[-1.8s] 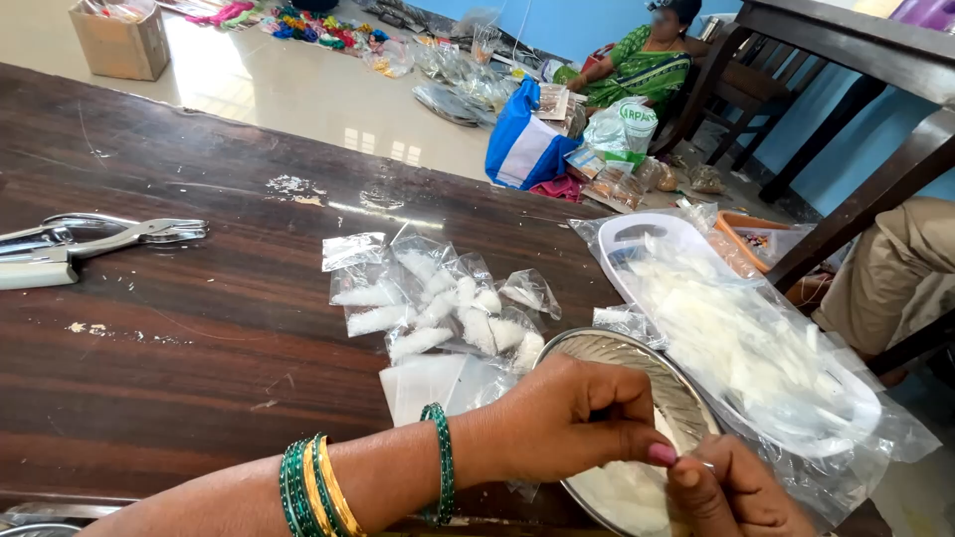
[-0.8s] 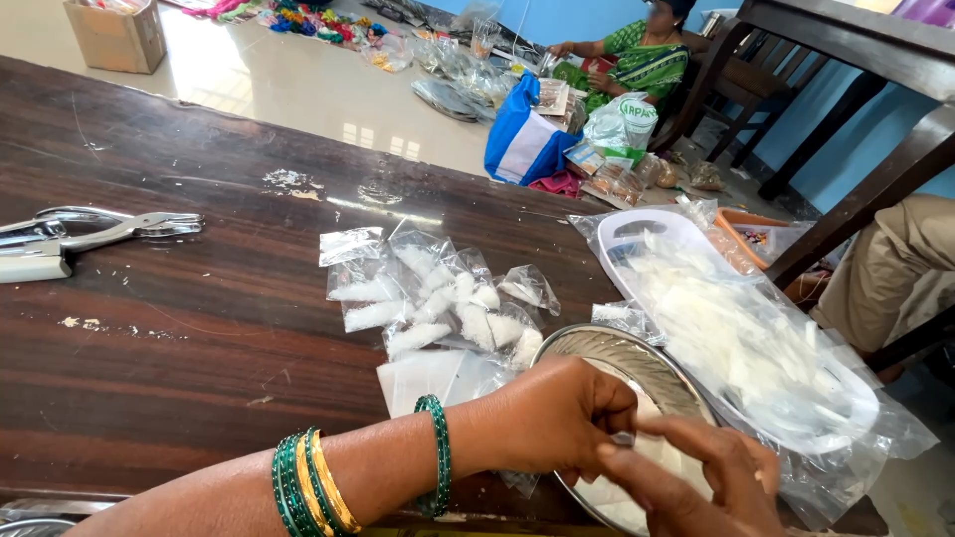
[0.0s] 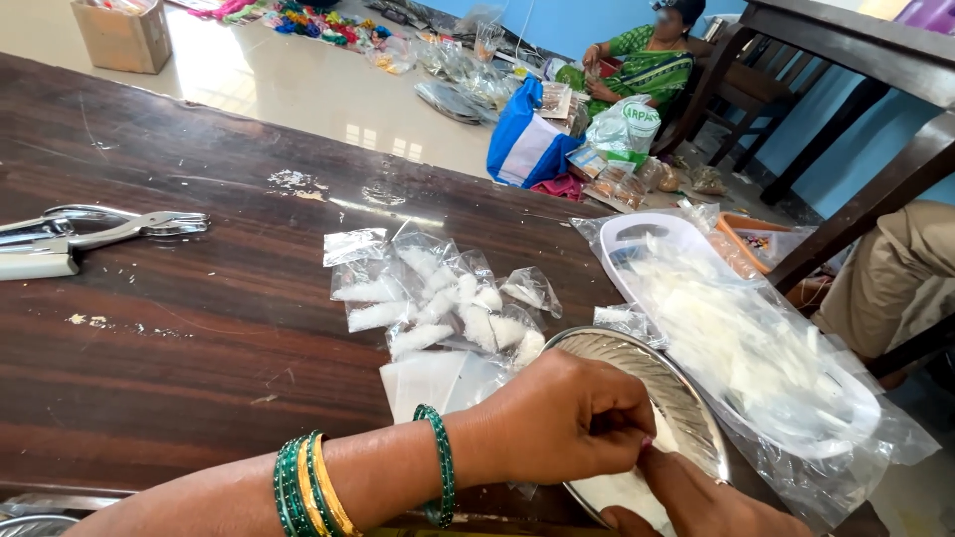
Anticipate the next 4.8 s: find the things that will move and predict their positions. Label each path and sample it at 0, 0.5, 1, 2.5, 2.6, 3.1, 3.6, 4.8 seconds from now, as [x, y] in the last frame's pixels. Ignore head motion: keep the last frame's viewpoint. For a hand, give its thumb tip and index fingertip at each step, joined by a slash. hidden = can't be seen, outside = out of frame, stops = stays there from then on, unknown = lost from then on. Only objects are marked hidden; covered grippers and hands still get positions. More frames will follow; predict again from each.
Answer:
small clear plastic pouch: [645, 459] [662, 423] [657, 459] [640, 491] [643, 488] [641, 462] [610, 382] [609, 380]
left hand: [632, 447]/[636, 436] [649, 489]/[679, 386] [613, 472]/[680, 418] [623, 494]/[691, 458] [634, 486]/[690, 452] [615, 476]/[675, 441] [608, 414]/[639, 361] [603, 413]/[630, 360]
right hand: [620, 510]/[643, 457] [624, 498]/[637, 417] [638, 498]/[622, 459] [617, 514]/[620, 468] [620, 516]/[628, 477] outside/[680, 497] [658, 528]/[656, 507] [693, 473]/[679, 462]

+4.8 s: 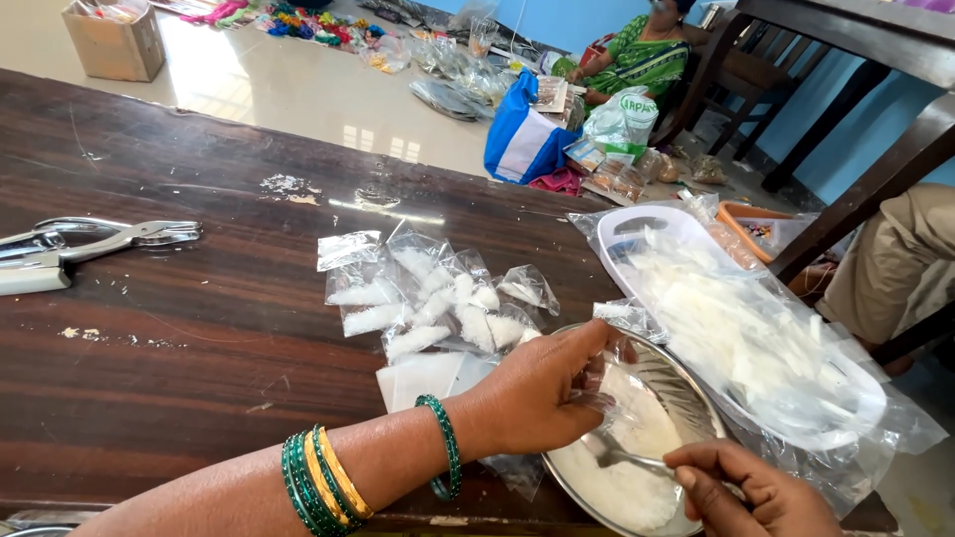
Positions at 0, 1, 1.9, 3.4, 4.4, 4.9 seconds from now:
small clear plastic pouch: [603, 379] [602, 378] [591, 397] [592, 326] hidden hidden
steel spoon: [634, 459] [639, 469] [689, 436] [613, 431] stops
left hand: [597, 413]/[624, 357] [585, 382]/[610, 335] [564, 412]/[602, 360] [613, 351]/[642, 337] [477, 307]/[500, 267] [487, 418]/[483, 386]
right hand: [694, 470]/[680, 458] [716, 477]/[699, 474] [782, 457]/[766, 453] [719, 455]/[726, 442] [778, 510]/[782, 502] unknown

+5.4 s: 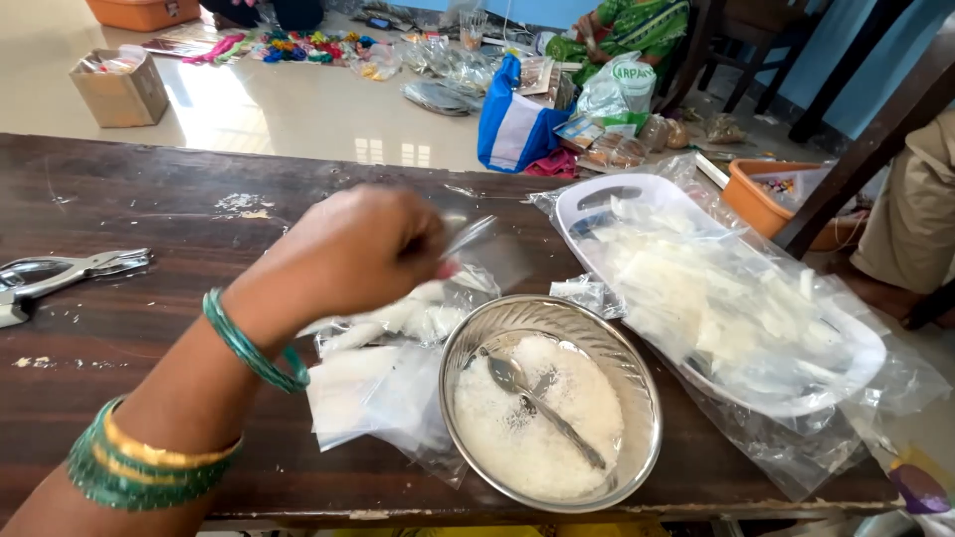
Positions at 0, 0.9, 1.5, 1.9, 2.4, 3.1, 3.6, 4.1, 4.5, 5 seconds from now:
small clear plastic pouch: [480, 251] [581, 321] [574, 311] [582, 315] [578, 316] [594, 346] [588, 348] [566, 351] [568, 357] [583, 364]
left hand: [434, 280]/[423, 276] [572, 316]/[575, 335] [569, 320]/[533, 326] [582, 349]/[563, 338] [578, 333]/[565, 335] [579, 324]/[583, 298] [566, 324]/[572, 317] [564, 315]/[567, 315] [565, 322]/[563, 315] [607, 406]/[605, 296]

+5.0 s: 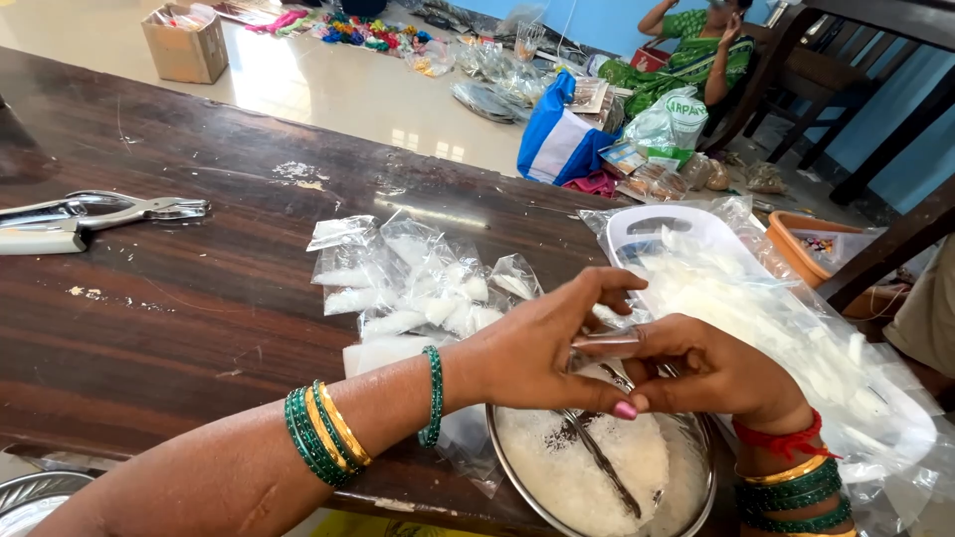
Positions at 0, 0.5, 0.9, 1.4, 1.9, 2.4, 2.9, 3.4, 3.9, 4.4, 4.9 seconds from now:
small clear plastic pouch: [600, 351] [600, 351] [581, 323] [578, 350] [557, 294] [562, 301] [563, 299] [570, 308] [573, 331] [569, 327] [567, 322]
steel spoon: [594, 450] [594, 450] [594, 450] [593, 442] [609, 361] [637, 351] [614, 361] [631, 342] [653, 312] [623, 300] [650, 286]
steel bowl of white granules: [601, 437] [601, 437] [601, 437] [601, 428] [582, 375] stops
left hand: [625, 395]/[633, 277] [594, 405]/[643, 287] [578, 362]/[610, 265] [549, 366]/[625, 297] [541, 325]/[587, 248] [552, 332]/[588, 245] [556, 332]/[588, 245] [565, 344]/[597, 255] [563, 381]/[610, 289] [572, 377]/[602, 277] [571, 369]/[601, 274]
right hand: [634, 402]/[594, 348] [639, 400]/[596, 358] [671, 397]/[638, 402] [612, 451]/[588, 456] [625, 351]/[627, 346] [638, 335]/[637, 313] [627, 333]/[627, 323] [655, 313]/[655, 301] [684, 283]/[687, 273] [650, 286]/[657, 272] [689, 280]/[703, 265]

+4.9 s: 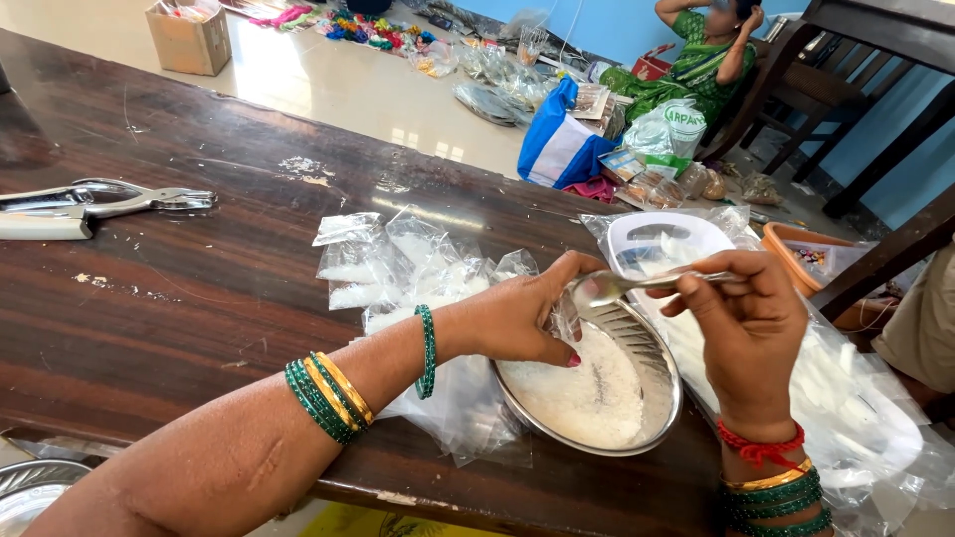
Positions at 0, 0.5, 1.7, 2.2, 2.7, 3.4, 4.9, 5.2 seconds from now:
small clear plastic pouch: [570, 316] [576, 307] [575, 295] [574, 321] [581, 324] [567, 274] [579, 307] [569, 288]
steel spoon: [654, 282] [644, 318] [621, 349] [662, 310] [632, 306] [630, 315] [653, 288] [675, 270]
left hand: [572, 362]/[604, 271] [577, 357]/[606, 269] [584, 339]/[598, 266] [563, 367]/[597, 286] [574, 379]/[604, 288] [591, 310]/[583, 247] [581, 353]/[594, 277] [595, 323]/[592, 271]
right hand: [691, 279]/[704, 265] [661, 299]/[662, 293] [647, 317]/[642, 311] [697, 285]/[697, 279] [665, 284]/[666, 275] [653, 298]/[648, 292] [685, 274]/[685, 267] [719, 269]/[725, 254]

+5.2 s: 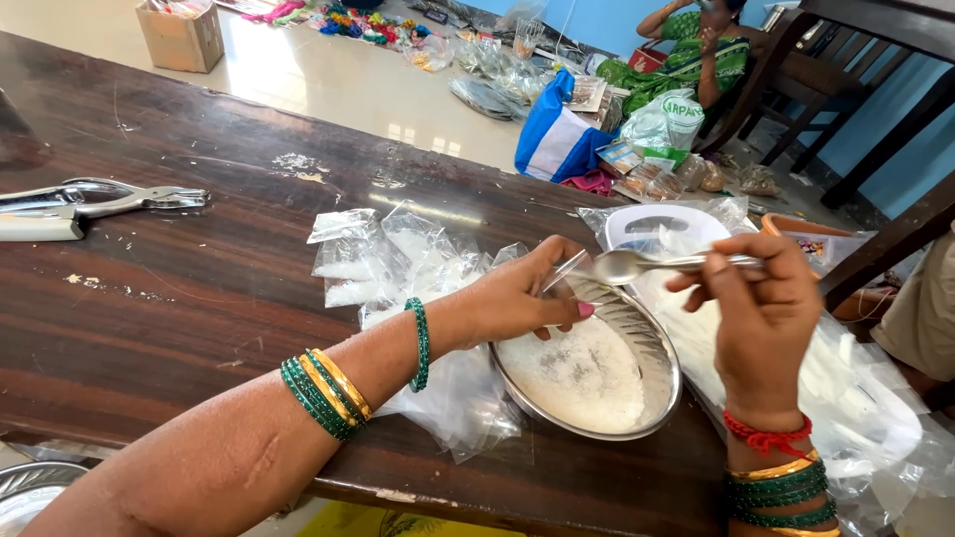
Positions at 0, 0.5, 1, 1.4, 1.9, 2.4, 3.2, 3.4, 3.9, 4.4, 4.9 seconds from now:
small clear plastic pouch: [564, 283] [561, 301] [572, 303] [592, 319] [608, 308] [602, 305] [518, 209] [477, 210] [376, 213] stops
steel spoon: [671, 264] [606, 344] [611, 353] [608, 358] [608, 358] [608, 358] [612, 360] [612, 355] [616, 355] [615, 360] [605, 368]
left hand: [591, 319]/[588, 266] [573, 247]/[606, 279] [573, 256]/[615, 265] [597, 283]/[634, 263] [599, 335]/[607, 271] [587, 294]/[594, 282] [503, 197]/[502, 190] [376, 157]/[387, 140] [481, 353]/[459, 325] [480, 370]/[464, 356] [572, 291]/[551, 296]
right hand: [715, 262]/[722, 247] [650, 296]/[641, 296] [606, 337]/[615, 293] [626, 319]/[623, 316] [643, 317]/[654, 319] [617, 333]/[604, 312] [644, 300]/[630, 298] [643, 295]/[630, 291] [654, 293]/[644, 287] [647, 297]/[638, 291] [633, 324]/[615, 283]

